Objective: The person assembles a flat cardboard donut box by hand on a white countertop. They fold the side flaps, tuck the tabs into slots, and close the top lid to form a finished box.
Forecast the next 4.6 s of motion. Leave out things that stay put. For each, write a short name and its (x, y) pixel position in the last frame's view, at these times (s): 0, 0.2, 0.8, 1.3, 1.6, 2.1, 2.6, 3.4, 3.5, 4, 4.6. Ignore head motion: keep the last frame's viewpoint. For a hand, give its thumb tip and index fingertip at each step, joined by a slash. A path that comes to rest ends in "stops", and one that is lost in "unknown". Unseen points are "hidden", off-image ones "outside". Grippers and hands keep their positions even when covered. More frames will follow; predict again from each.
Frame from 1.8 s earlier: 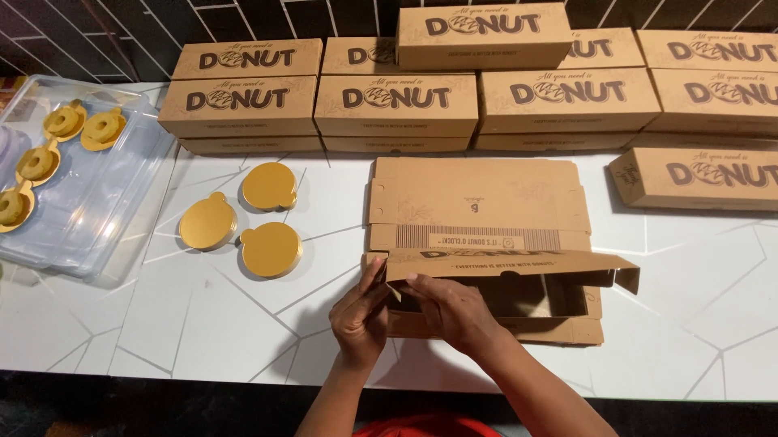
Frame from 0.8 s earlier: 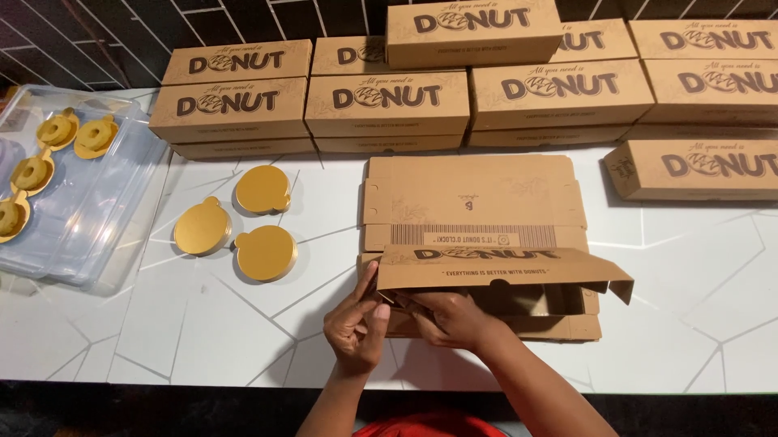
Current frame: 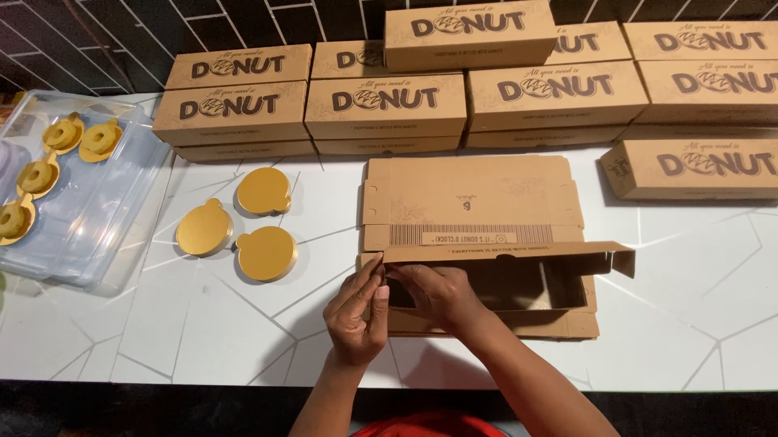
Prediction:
brown cardboard donut box: (489, 277) (489, 275) (487, 275) (489, 269) (491, 267) (492, 269) (493, 266) (493, 261) (497, 261) (502, 258) (504, 260)
left hand: (382, 287)/(383, 268) (381, 287)/(383, 270) (375, 288)/(377, 267) (385, 290)/(383, 269) (380, 287)/(386, 274) (388, 285)/(389, 274) (383, 286)/(393, 275) (391, 286)/(405, 241) (391, 285)/(405, 243) (387, 271)/(398, 249) (397, 273)/(398, 262)
right hand: (396, 280)/(393, 268) (397, 274)/(393, 267) (399, 276)/(390, 265) (400, 283)/(396, 275) (400, 288)/(398, 275) (405, 284)/(401, 272) (407, 281)/(409, 273) (394, 294)/(415, 287) (393, 291)/(419, 299) (414, 279)/(419, 284) (425, 278)/(421, 282)

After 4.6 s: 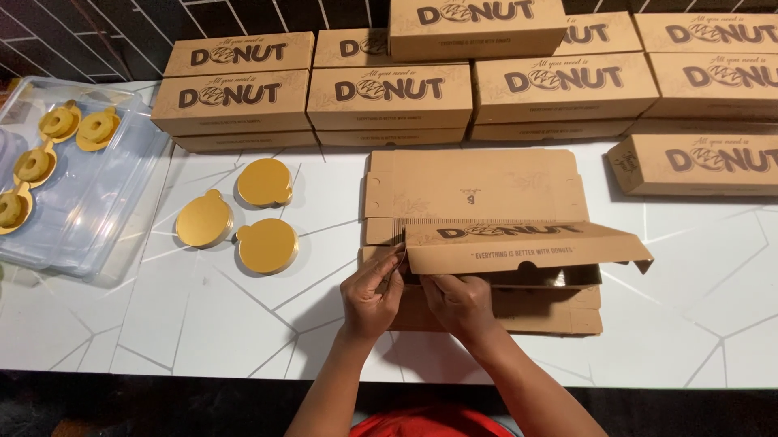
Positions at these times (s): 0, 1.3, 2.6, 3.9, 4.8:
brown cardboard donut box: (508, 254) (505, 255) (505, 248) (501, 240) (496, 243)
left hand: (399, 266)/(401, 255) (397, 269)/(398, 265) (403, 284)/(403, 279) (409, 279)/(411, 274) (399, 276)/(396, 276)
right hand: (427, 271)/(423, 275) (430, 280)/(436, 299) (427, 277)/(412, 268) (429, 275)/(415, 269) (434, 267)/(426, 254)

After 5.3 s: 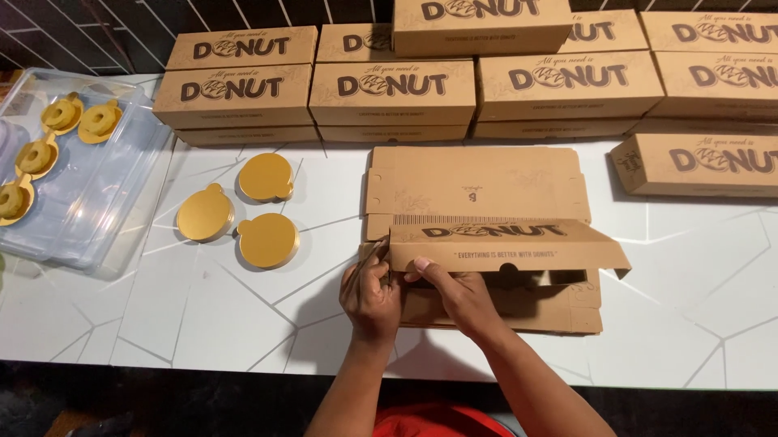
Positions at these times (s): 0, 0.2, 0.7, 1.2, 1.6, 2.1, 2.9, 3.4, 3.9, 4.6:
brown cardboard donut box: (495, 250) (498, 247) (492, 247) (485, 248) (467, 252) (473, 262) (470, 265) (465, 262) (462, 260) (458, 264)
left hand: (390, 254)/(388, 272) (386, 259)/(393, 273) (393, 257)/(403, 238) (374, 256)/(389, 240) (340, 259)/(357, 226) (361, 242)/(381, 221) (541, 263)/(539, 235) (566, 257)/(597, 248) (531, 315)/(549, 305) (564, 291)/(540, 274)
right hand: (415, 261)/(407, 271) (435, 267)/(438, 274) (437, 251)/(435, 260) (497, 258)/(493, 266) (545, 294)/(541, 289) (548, 273)/(567, 229) (568, 282)/(555, 274) (569, 281)/(555, 281) (567, 280)/(568, 259) (564, 275)/(557, 241)

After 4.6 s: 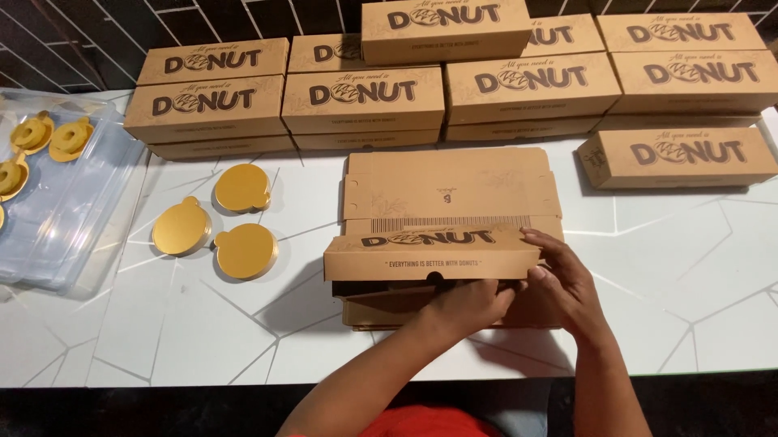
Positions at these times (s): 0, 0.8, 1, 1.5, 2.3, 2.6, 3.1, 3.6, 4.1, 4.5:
brown cardboard donut box: (433, 262) (421, 253) (417, 251) (415, 252) (420, 249) stops
left hand: (532, 281)/(511, 267) (522, 282)/(505, 290) (511, 277)/(507, 278) (495, 272)/(493, 291) (522, 272)/(509, 285) (516, 270)/(514, 279) (519, 275)/(507, 284) (528, 268)/(519, 278) (525, 276)/(503, 289) (534, 269)/(510, 284)
right hand: (535, 267)/(527, 234) (514, 283)/(526, 244) (521, 273)/(521, 250) (524, 271)/(524, 265) (527, 272)/(529, 267) (526, 274)/(527, 270) (528, 268)/(531, 263) (525, 272)/(529, 268) stops

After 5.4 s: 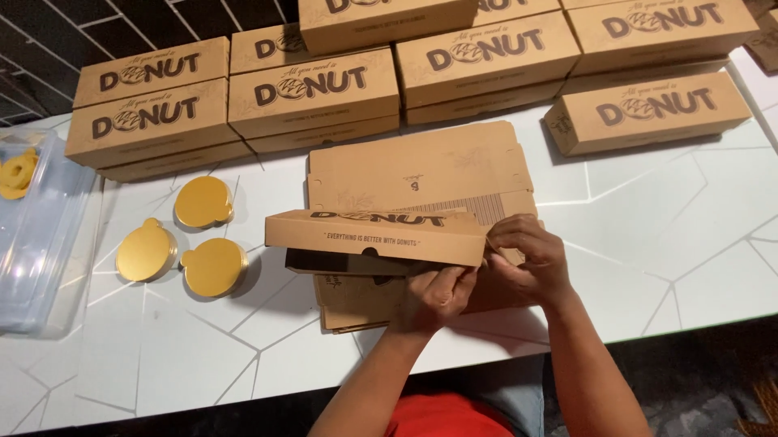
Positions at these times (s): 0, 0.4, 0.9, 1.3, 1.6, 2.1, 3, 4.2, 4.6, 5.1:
brown cardboard donut box: (376, 243) (376, 242) (372, 244) (372, 244) (371, 243) (370, 246) (369, 252) stops
left hand: (477, 266)/(467, 271) (465, 262)/(461, 267) (465, 266)/(470, 270) (469, 265)/(471, 266) (470, 268)/(469, 268) (450, 245)/(447, 285) (447, 264)/(454, 265) (459, 250)/(456, 257) (467, 244)/(456, 255) (455, 257)/(449, 280)
right hand: (486, 253)/(491, 250) (494, 256)/(491, 255) (486, 258)/(488, 252) (489, 259)/(485, 252) (489, 258)/(483, 251) (484, 256)/(479, 247) (486, 253)/(481, 242) (479, 256)/(473, 246) stops

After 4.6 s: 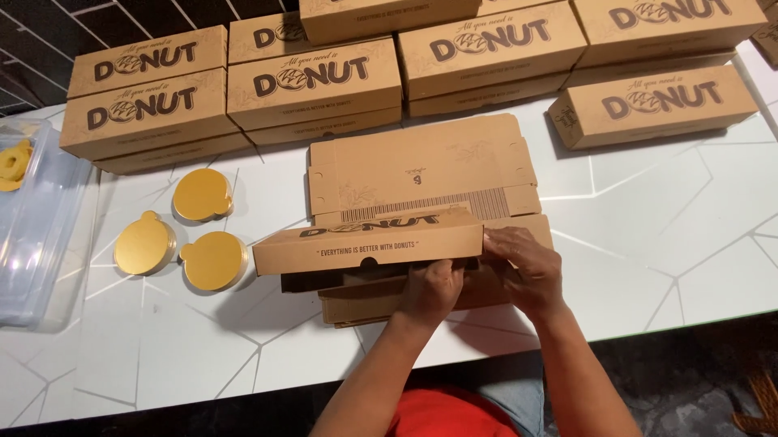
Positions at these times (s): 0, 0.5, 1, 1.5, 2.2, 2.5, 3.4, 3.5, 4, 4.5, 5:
brown cardboard donut box: (370, 251) (371, 249) (372, 251) (382, 251) (403, 245) stops
left hand: (472, 239)/(461, 250) (459, 251)/(453, 274) (462, 246)/(459, 261) (320, 300)/(282, 288) (284, 279)/(289, 262) (289, 274)/(291, 255) (292, 266)/(306, 249) (292, 263)/(303, 246) (283, 256)/(293, 245) (284, 265)/(291, 243) (306, 258)/(276, 231)
right hand: (484, 249)/(478, 240) (481, 247)/(479, 241) (482, 245)/(479, 239) (498, 248)/(491, 221) (513, 231)/(521, 207) (508, 225)/(509, 187) (522, 228)/(502, 202) (516, 223)/(504, 200) (515, 223)/(499, 201) (512, 226)/(499, 204) (514, 222)/(507, 198)

